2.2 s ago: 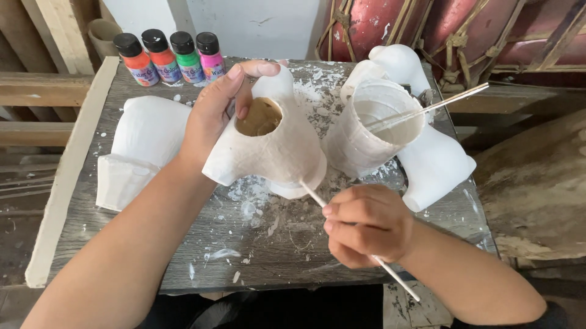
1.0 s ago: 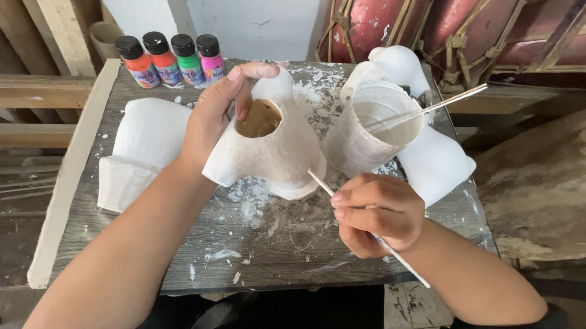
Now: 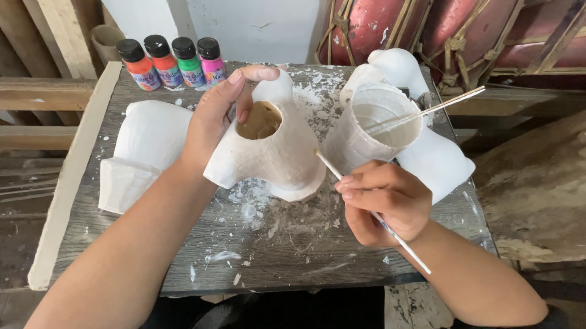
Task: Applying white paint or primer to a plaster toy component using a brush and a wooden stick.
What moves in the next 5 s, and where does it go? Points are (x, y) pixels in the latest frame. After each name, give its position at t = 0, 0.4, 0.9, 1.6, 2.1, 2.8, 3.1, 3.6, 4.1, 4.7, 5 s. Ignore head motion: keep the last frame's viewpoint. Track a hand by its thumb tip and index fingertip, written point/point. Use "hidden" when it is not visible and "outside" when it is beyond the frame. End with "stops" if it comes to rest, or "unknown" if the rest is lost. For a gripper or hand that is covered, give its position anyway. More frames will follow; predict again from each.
thin white paintbrush: (373, 212) (374, 222) (357, 240) (340, 238) (348, 240) (352, 242) (348, 239) (359, 241) (362, 240) (377, 226) (361, 235)
left hand: (237, 73)/(269, 97) (236, 74)/(264, 103) (236, 72)/(244, 115) (236, 71)/(240, 117) (236, 73)/(244, 116) (238, 70)/(267, 95) (237, 72)/(271, 75) (237, 71)/(268, 90) (236, 71)/(273, 76) (236, 72)/(269, 90) (238, 73)/(267, 97)
right hand: (346, 193)/(347, 199) (345, 200)/(346, 206) (327, 220)/(327, 226) (308, 229)/(314, 231) (318, 229)/(320, 230) (326, 229)/(325, 229) (318, 224)/(318, 226) (328, 219)/(330, 224) (333, 220)/(331, 227) (351, 208)/(344, 216) (331, 216)/(331, 229)

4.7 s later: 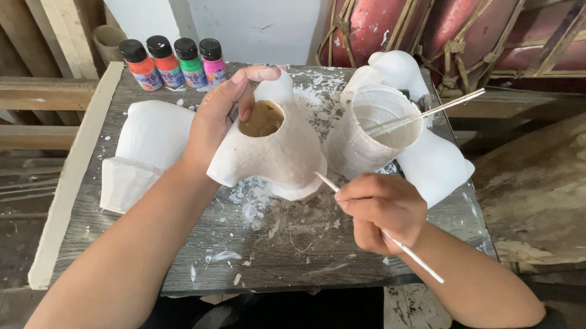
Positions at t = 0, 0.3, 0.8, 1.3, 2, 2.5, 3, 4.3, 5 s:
thin white paintbrush: (378, 227) (363, 236) (472, 139) (430, 107) (384, 113) (378, 117) (381, 111) (383, 116) (390, 110)
plastic cup of white paint: (375, 135) (375, 135) (375, 135) (375, 135) (365, 142) (362, 144) stops
left hand: (240, 74)/(272, 91) (242, 74)/(270, 98) (239, 74)/(251, 115) (241, 77)/(272, 79) (239, 76)/(274, 87) (240, 76)/(241, 120) (243, 77)/(246, 121) (241, 76)/(237, 121) (244, 85)/(241, 127)
right hand: (353, 208)/(346, 217) (333, 217)/(332, 229) (426, 109)/(533, 102) (439, 94)/(429, 97) (392, 108)/(384, 95) (381, 124)/(372, 124) (378, 118)/(370, 123) (384, 125)/(370, 128) (390, 121)/(375, 126)

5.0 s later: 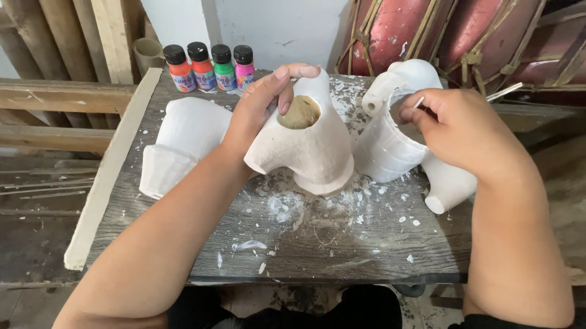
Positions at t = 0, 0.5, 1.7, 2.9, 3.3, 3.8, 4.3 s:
thin white paintbrush: (417, 105) (416, 111) (422, 101) (427, 158) (383, 211) (403, 218) (383, 228)
plastic cup of white paint: (391, 140) (392, 138) (393, 138) (401, 130) stops
left hand: (286, 72)/(279, 113) (285, 68)/(280, 112) (289, 72)/(280, 113) (289, 71)/(289, 108) (286, 71)/(279, 111) (289, 67)/(299, 100) (287, 66)/(279, 108)
right hand: (416, 115)/(401, 121) (419, 120)/(404, 127) (416, 108)/(403, 112) (411, 152)/(423, 127) (356, 215)/(355, 209) (360, 213)/(362, 211) (346, 213)/(344, 219)

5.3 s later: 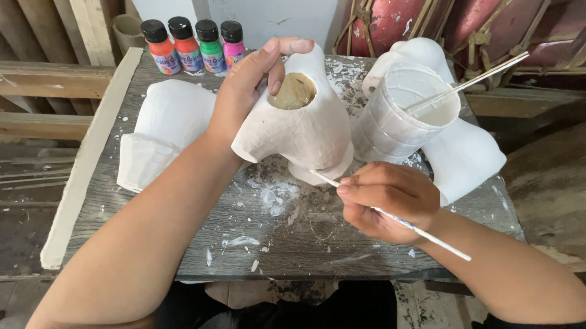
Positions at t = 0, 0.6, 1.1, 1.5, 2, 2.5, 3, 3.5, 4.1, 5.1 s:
thin white paintbrush: (390, 215) (415, 221) (409, 219) (386, 219) (385, 220) (384, 221) (386, 220) (393, 220) (398, 220) (385, 224)
left hand: (276, 45)/(270, 94) (275, 44)/(269, 94) (276, 45)/(270, 94) (274, 46)/(268, 93) (274, 44)/(286, 82) (276, 46)/(268, 94) stops
right hand: (344, 192)/(344, 189) (359, 192)/(367, 193) (356, 190)/(364, 185) (343, 201)/(343, 195) (340, 206)/(340, 197) (340, 204)/(340, 194) (340, 200)/(340, 194) (348, 193)/(349, 190) (352, 192)/(352, 188) (344, 194)/(338, 199)

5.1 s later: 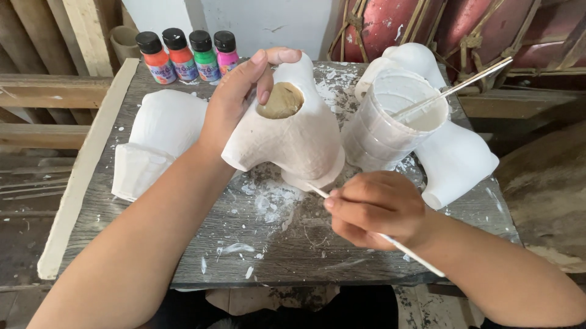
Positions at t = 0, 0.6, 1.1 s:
left hand: (262, 57)/(258, 102) (261, 55)/(268, 99) (261, 56)/(269, 97)

